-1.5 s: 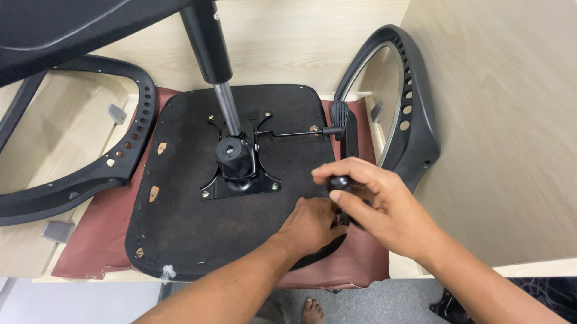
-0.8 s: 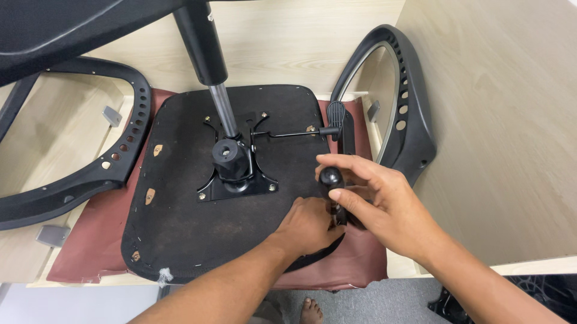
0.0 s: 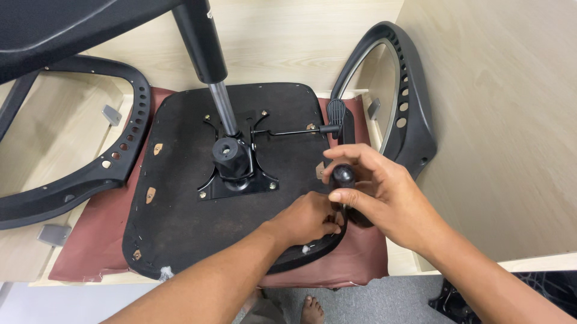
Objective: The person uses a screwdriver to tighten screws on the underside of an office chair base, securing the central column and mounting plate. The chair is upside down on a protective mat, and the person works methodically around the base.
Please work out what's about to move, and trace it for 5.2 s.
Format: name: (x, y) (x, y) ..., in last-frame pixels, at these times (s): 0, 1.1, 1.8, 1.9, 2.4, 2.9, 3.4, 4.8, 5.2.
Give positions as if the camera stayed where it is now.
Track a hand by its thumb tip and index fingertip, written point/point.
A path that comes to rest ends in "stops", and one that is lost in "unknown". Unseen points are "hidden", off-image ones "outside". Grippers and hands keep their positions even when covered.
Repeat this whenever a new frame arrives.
black-handled screwdriver: (343, 181) (333, 185) (341, 186) (337, 181) (340, 185) (342, 178) (347, 171) (339, 172) (229, 187)
small metal screw: hidden hidden hidden hidden hidden (340, 224) (338, 225) (281, 204) (143, 185)
left hand: (338, 229)/(338, 226) (338, 229)/(334, 223) (338, 228)/(335, 222) (340, 229)/(335, 221) (340, 230)/(334, 222) (340, 231)/(335, 224) (337, 231)/(340, 225) (276, 211)/(279, 205) (146, 190)/(146, 187)
right hand: (334, 194)/(325, 157) (337, 195)/(318, 173) (326, 195)/(320, 174) (335, 187)/(323, 169) (326, 192)/(320, 174) (341, 178)/(324, 169) (346, 164)/(331, 148) (388, 159)/(381, 168) (266, 159)/(268, 171)

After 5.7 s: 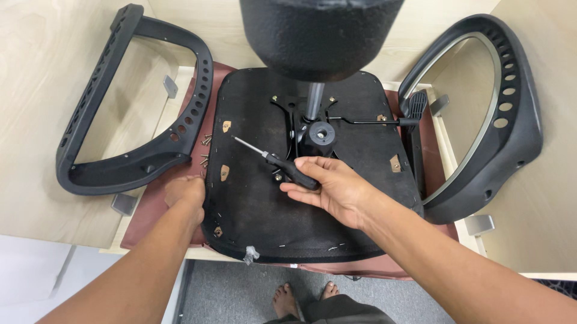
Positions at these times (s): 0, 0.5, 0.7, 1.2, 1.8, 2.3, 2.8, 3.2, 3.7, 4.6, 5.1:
black-handled screwdriver: (281, 165) (302, 167) (325, 167) (385, 166) (499, 146) (498, 125) (469, 82) (449, 82) (431, 80) (417, 82) (417, 78)
small metal screw: (219, 166) (208, 167) (204, 168) hidden hidden hidden hidden hidden hidden hidden hidden
small metal screw: (381, 118) (381, 118) (381, 118) (381, 118) (381, 118) (381, 118) (381, 118) (381, 118) (371, 128) hidden hidden
left hand: (202, 178)/(199, 179) (206, 175)/(204, 172) (207, 172)/(201, 170) (259, 141)/(254, 132) (343, 163)/(344, 157) (388, 163)/(387, 147) (381, 134)/(373, 113) (373, 121)/(371, 116) (366, 132)/(371, 126) (371, 127)/(372, 123) (370, 127)/(370, 123)
right hand: (300, 160)/(291, 167) (326, 170)/(320, 170) (350, 176)/(345, 172) (424, 171)/(423, 160) (545, 140)/(550, 126) (519, 119)/(523, 99) (482, 75)/(489, 55) (454, 74)/(461, 54) (435, 74)/(440, 52) (420, 81)/(423, 59) (416, 80)/(416, 53)

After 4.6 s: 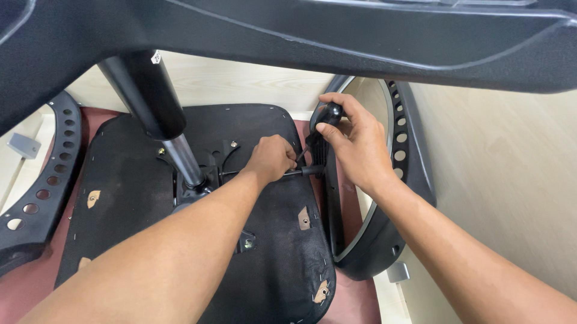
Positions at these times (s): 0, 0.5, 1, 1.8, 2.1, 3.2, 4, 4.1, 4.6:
black-handled screwdriver: (318, 128) (314, 126) (310, 132) (301, 125) (296, 124) (302, 121) (292, 125) (297, 123) (299, 123)
right hand: (321, 126)/(321, 100) (314, 127)/(309, 96) (310, 137)/(305, 106) (296, 124)/(292, 94) (292, 128)/(288, 106) (295, 123)/(293, 101) (287, 131)/(284, 102) (293, 123)/(289, 96) (288, 125)/(289, 103)

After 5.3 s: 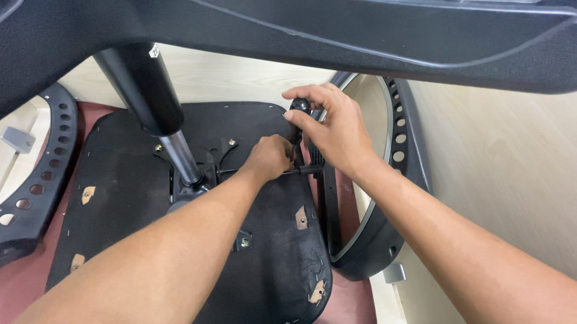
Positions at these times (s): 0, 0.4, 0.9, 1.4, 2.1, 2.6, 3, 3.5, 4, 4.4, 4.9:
right hand: (288, 117)/(287, 95) (297, 112)/(286, 90) (291, 119)/(286, 100) (280, 116)/(278, 91) (291, 111)/(285, 89) (284, 118)/(284, 91) (289, 112)/(288, 90) (293, 107)/(288, 89) (300, 106)/(290, 84) (292, 106)/(278, 84) (284, 111)/(274, 88)

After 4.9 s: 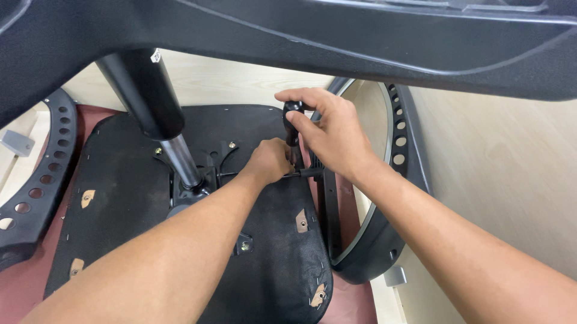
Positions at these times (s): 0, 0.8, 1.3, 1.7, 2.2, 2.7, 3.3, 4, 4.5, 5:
black-handled screwdriver: (292, 125) (337, 116) (359, 174) (326, 226) (236, 274) (201, 262) (273, 259) (307, 245) (304, 241) (310, 226)
small metal screw: hidden (292, 144) (281, 134) (266, 206) (78, 278) (58, 261) (53, 282) hidden hidden hidden
left hand: (289, 170)/(289, 161) (295, 149)/(294, 142) (285, 134)/(284, 125) (272, 203)/(271, 188) (96, 269)/(89, 261) (71, 263)/(60, 255) (149, 248)/(143, 230) (180, 248)/(169, 237) (176, 244)/(162, 226) (222, 222)/(194, 186)
right hand: (286, 114)/(277, 91) (347, 100)/(353, 80) (386, 168)/(369, 173) (329, 229)/(316, 224) (216, 291)/(223, 293) (188, 282)/(191, 282) (259, 277)/(257, 264) (305, 269)/(297, 254) (316, 267)/(309, 235) (320, 240)/(318, 215)

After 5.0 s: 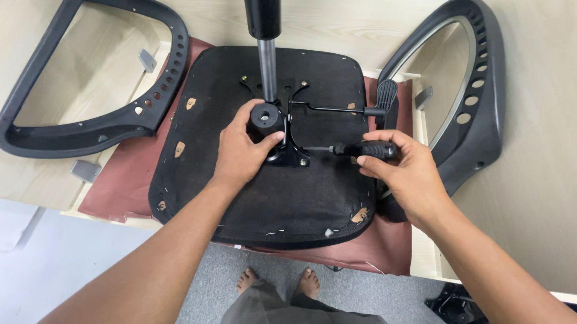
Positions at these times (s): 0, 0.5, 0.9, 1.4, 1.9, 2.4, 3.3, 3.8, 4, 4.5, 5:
black-handled screwdriver: (354, 149) (365, 149) (393, 172) (372, 196) (382, 173) (360, 118) (310, 89) (257, 107) (260, 100) (244, 80) (225, 54)
black star-shaped chair base: hidden hidden hidden hidden hidden hidden (138, 16) (331, 25) (357, 14) outside outside
left hand: (281, 137)/(264, 104) (283, 138)/(253, 101) (290, 125)/(260, 107) (286, 129)/(266, 109) (280, 138)/(244, 121) (300, 176)/(300, 163) (226, 89)/(227, 79) outside outside (209, 31)/(217, 26) (240, 92)/(247, 81)
right hand: (361, 161)/(363, 141) (379, 151)/(380, 133) (414, 133)/(396, 146) (369, 152)/(359, 170) (380, 142)/(370, 150) (373, 96)/(380, 73) (345, 59)/(354, 53) (278, 85)/(289, 81) (261, 84)/(273, 78) (243, 73)/(254, 58) (217, 53)/(232, 38)

